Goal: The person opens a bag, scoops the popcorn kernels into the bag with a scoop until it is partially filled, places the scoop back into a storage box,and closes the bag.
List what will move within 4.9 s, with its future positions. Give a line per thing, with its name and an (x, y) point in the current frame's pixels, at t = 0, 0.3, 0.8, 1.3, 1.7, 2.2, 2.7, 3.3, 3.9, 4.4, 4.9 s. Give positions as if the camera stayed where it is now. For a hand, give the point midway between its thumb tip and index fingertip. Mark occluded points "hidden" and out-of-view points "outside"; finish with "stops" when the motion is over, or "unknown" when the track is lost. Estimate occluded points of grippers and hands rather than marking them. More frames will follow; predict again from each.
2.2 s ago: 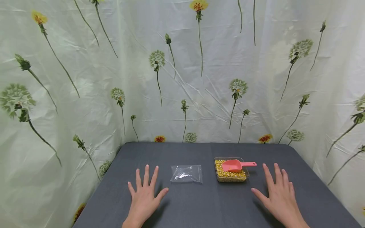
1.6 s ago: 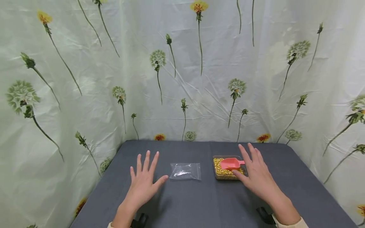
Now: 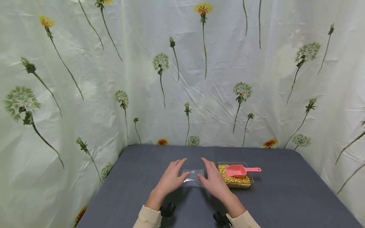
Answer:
left hand: (186, 167) (188, 172) (188, 176) (187, 176) (187, 176) (189, 172) (191, 172) stops
right hand: (198, 168) (199, 171) (199, 173) (201, 172) (200, 173) (198, 168) (198, 167) (196, 169) (193, 172) (192, 175) (191, 180)

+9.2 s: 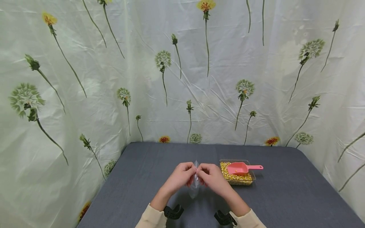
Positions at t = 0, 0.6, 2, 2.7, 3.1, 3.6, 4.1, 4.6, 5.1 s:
clear plastic zip bag: (195, 179) (197, 178) (200, 176) (201, 176) (201, 175) (199, 172) (197, 167) (198, 169) (197, 170)
left hand: (194, 173) (195, 171) (192, 173) (190, 174) (188, 174) (184, 173) (182, 173) (187, 171) (189, 170)
right hand: (196, 176) (197, 175) (200, 174) (203, 173) (208, 172) (211, 170) (210, 172) (209, 171) (206, 170)

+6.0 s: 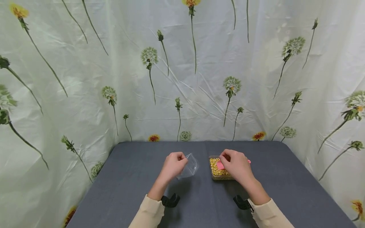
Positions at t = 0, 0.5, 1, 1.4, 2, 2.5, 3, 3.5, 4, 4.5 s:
pink plastic scoop: (222, 165) (222, 165) (232, 162) (234, 162) (232, 161) (234, 160) (238, 156) (235, 161) (229, 162) (226, 162)
right hand: (219, 159) (238, 158) (241, 161) (246, 157) (242, 165) (245, 164) (249, 158) (247, 163) (239, 166) (235, 167)

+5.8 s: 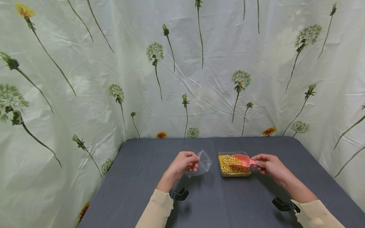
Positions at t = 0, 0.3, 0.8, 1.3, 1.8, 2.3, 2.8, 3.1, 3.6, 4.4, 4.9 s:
clear plastic zip bag: (200, 165) (201, 165) (201, 165) (201, 165) (200, 168) (199, 171) stops
pink plastic scoop: (242, 161) (241, 158) (236, 156) (226, 157) (220, 160) (218, 162) stops
right hand: (252, 162) (252, 160) (246, 156) (237, 156) (229, 158) (227, 160) (227, 159) stops

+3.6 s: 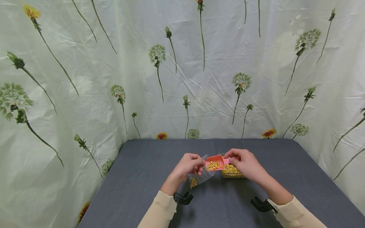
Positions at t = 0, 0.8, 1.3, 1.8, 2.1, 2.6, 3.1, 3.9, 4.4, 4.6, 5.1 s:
pink plastic scoop: (217, 163) (217, 163) (217, 163) (219, 161) (224, 158) (230, 156) (237, 160) (247, 160) (247, 161) (245, 163) (242, 164)
left hand: (204, 166) (203, 166) (203, 166) (202, 166) (202, 166) (202, 166) (202, 166) (200, 167) (197, 166) (195, 165) (193, 165)
right hand: (227, 160) (225, 161) (225, 161) (228, 159) (233, 157) (240, 154) (246, 159) (255, 159) (255, 161) (253, 162) (248, 163)

